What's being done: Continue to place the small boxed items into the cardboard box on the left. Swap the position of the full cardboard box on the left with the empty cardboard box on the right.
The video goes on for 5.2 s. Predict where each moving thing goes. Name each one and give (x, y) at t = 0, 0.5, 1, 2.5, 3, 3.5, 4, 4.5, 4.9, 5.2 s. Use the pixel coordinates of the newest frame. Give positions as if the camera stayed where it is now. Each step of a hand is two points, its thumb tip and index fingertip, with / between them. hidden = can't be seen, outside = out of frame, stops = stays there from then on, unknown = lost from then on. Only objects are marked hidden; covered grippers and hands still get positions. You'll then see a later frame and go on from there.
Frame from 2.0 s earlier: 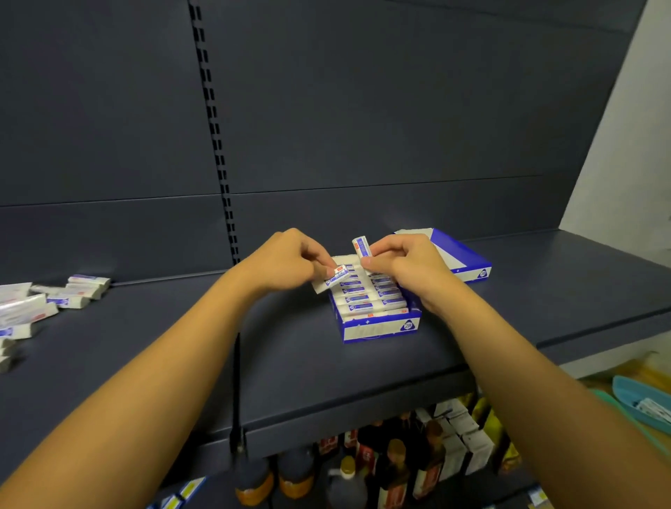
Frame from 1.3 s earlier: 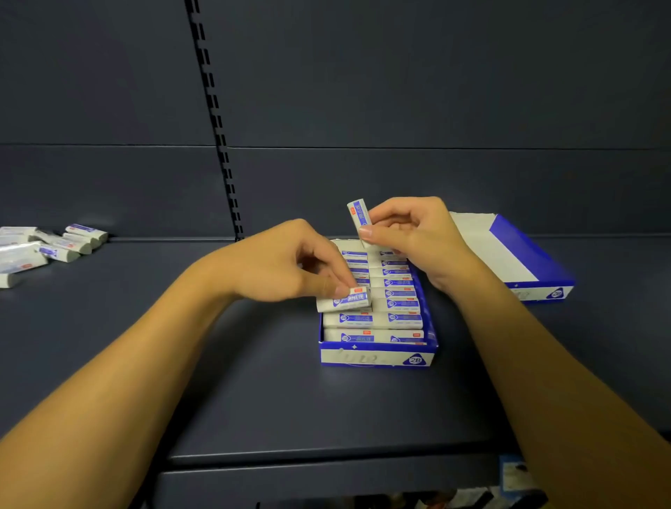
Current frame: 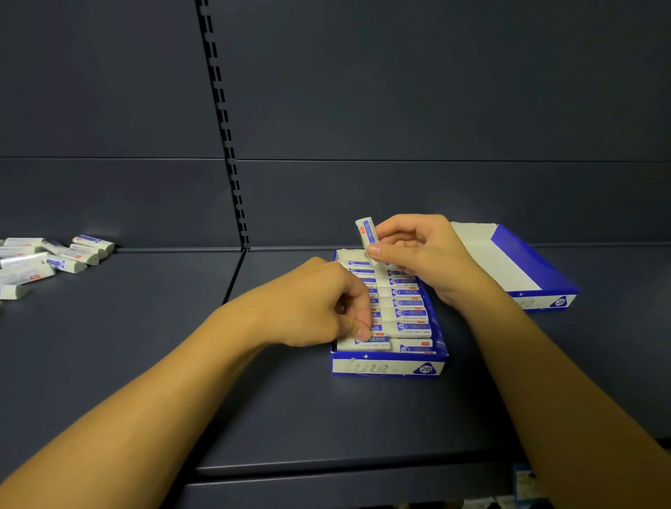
small white and blue boxed eraser: (369, 236) (380, 238) (393, 254) (413, 347) stops
blue and white cardboard box full of erasers: (387, 318) (387, 318) (387, 318) (387, 318) (387, 318) (387, 318) (387, 318) (382, 314) (374, 300) (363, 277)
left hand: (369, 333)/(366, 331) (327, 272)/(322, 274) (321, 269)/(318, 271) (324, 274)/(323, 276) (320, 275)/(322, 277) (321, 269)/(320, 273) (310, 239)/(308, 240) (336, 256)/(330, 258) (326, 248)/(319, 246) (320, 236)/(312, 240)
right hand: (368, 247)/(372, 237) (371, 247)/(376, 238) (386, 260)/(391, 235) (396, 345)/(394, 333) (394, 344)/(404, 327) (384, 301)/(414, 301) (402, 238)/(416, 225) (418, 278)/(426, 287) (398, 262)/(407, 262) (382, 246)/(394, 250)

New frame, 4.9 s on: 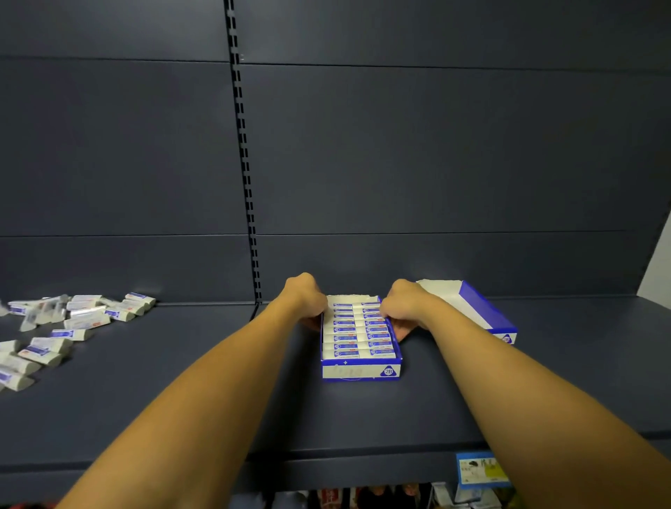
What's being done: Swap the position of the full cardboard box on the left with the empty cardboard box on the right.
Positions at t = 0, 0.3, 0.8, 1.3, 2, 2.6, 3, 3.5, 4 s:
blue and white cardboard box full of erasers: (359, 338) (351, 322) (350, 317) (350, 317) (369, 316) (389, 317) stops
blue cardboard box with bare white interior: (464, 313) (464, 313) (464, 313) (464, 313) (464, 313) (464, 313) (475, 316) (451, 289) (325, 285)
left hand: (323, 300)/(318, 299) (318, 291)/(312, 295) (314, 286)/(313, 294) (316, 291)/(312, 299) (335, 294)/(327, 298) (367, 273)/(363, 277) (440, 293)/(429, 289) (414, 267)/(410, 270) (290, 264)/(284, 271)
right hand: (379, 310)/(386, 310) (367, 298)/(377, 302) (367, 294)/(373, 298) (368, 299)/(376, 303) (383, 299)/(394, 299) (439, 272)/(434, 274) (496, 299)/(504, 306) (483, 278)/(483, 290) (352, 270)/(360, 272)

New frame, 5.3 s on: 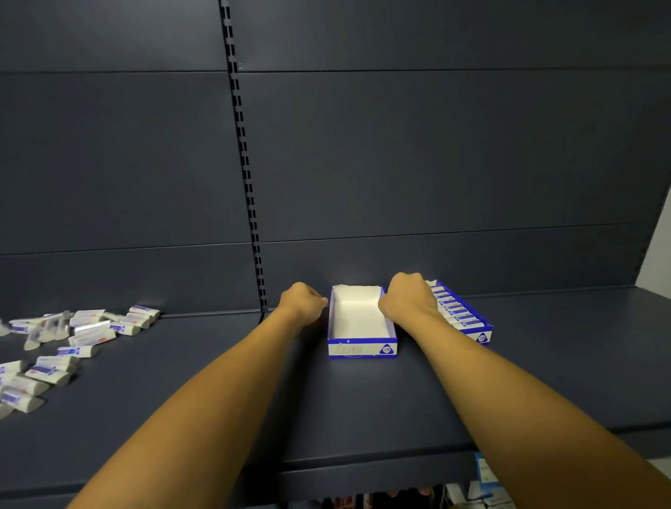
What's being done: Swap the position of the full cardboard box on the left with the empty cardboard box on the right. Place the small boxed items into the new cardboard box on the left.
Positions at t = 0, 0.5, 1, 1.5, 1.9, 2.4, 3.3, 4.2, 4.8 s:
small white and blue boxed eraser: outside outside outside outside outside outside outside (3, 306) (104, 314)
small white and blue boxed eraser: hidden hidden hidden (9, 330) (9, 330) (9, 330) outside (35, 310) (128, 335)
left hand: (324, 298)/(322, 306) (218, 340)/(218, 351) outside outside outside outside outside (3, 315)/(3, 311) (99, 322)/(106, 313)
right hand: (387, 298)/(394, 296) (341, 316)/(344, 319) (175, 365)/(187, 370) (27, 371)/(45, 360) (29, 336)/(23, 336) (23, 318)/(13, 321) (13, 331)/(19, 326) (48, 319)/(48, 313) (141, 346)/(144, 338)

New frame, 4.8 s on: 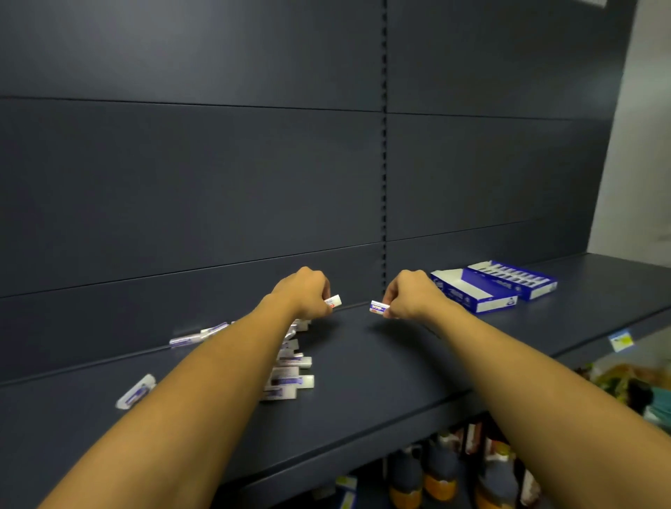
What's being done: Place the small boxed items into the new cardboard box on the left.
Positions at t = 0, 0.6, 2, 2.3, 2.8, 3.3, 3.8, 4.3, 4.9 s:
small white and blue boxed eraser: (331, 302) (425, 301) (441, 267) (441, 270) (437, 269) (434, 272) (434, 272) (432, 273) (438, 265)
small white and blue boxed eraser: (381, 309) (470, 310) (462, 269) (464, 271) (456, 277) (460, 286) (450, 282) (443, 286) (447, 287)
left hand: (326, 310)/(324, 304) (419, 309)/(412, 304) (439, 273)/(439, 272) (440, 272)/(437, 276) (435, 276)/(435, 273) (433, 276)/(433, 276) (433, 277)/(432, 276) (430, 278)/(430, 276) (435, 271)/(437, 264)
right hand: (388, 316)/(386, 311) (477, 318)/(476, 315) (460, 273)/(457, 269) (462, 277)/(463, 271) (453, 282)/(453, 274) (458, 289)/(460, 284) (448, 283)/(449, 281) (441, 290)/(442, 283) (459, 259)/(457, 256)

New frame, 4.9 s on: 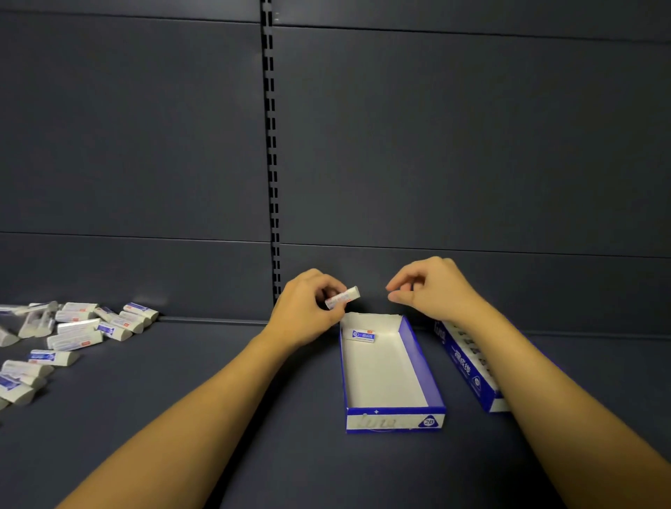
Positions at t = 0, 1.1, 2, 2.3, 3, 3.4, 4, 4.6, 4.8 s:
small white and blue boxed eraser: (342, 298) (352, 309) (382, 324) (384, 329) (393, 330) (391, 335) (387, 330) stops
left hand: (341, 306)/(348, 296) (357, 314)/(370, 303) (387, 317)/(369, 315) (391, 318)/(384, 322) (403, 320)/(392, 319) (400, 327)/(389, 325) (392, 323)/(385, 323) (390, 315)/(389, 314) (389, 317)/(388, 316)
right hand: (391, 297)/(389, 291) (412, 306)/(410, 308) (415, 309)/(410, 313) (417, 309)/(413, 312) (421, 313)/(411, 319) (417, 317)/(413, 320) (408, 321)/(410, 320) stops

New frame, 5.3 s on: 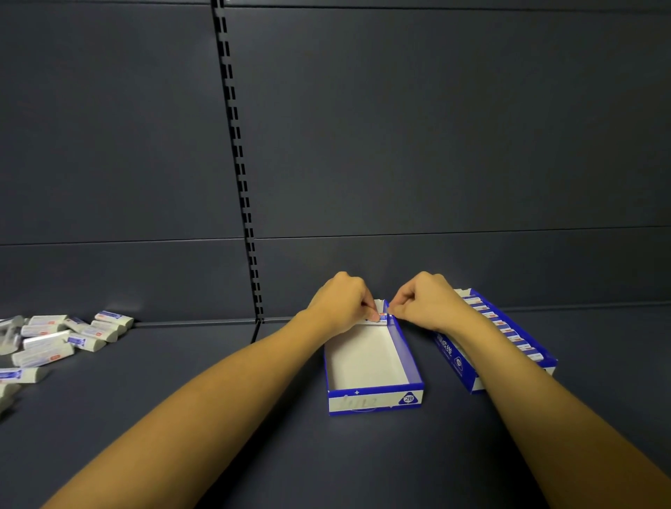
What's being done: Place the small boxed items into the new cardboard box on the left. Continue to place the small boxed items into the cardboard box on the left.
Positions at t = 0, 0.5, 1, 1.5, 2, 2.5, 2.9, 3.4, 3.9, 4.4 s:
left hand: (375, 314)/(371, 309) (371, 308)/(365, 304) (354, 310)/(358, 313) (357, 317)/(359, 310) (358, 305)/(355, 302) (319, 278)/(323, 281) (245, 310)/(236, 313) (116, 373)/(104, 373) outside outside
right hand: (391, 306)/(392, 306) (392, 304)/(395, 311) (393, 305)/(395, 314) (393, 303)/(395, 313) (392, 302)/(397, 312) (403, 296)/(397, 307) (403, 304)/(408, 300) (338, 331)/(344, 337) (136, 359)/(149, 348) (6, 372)/(25, 359)

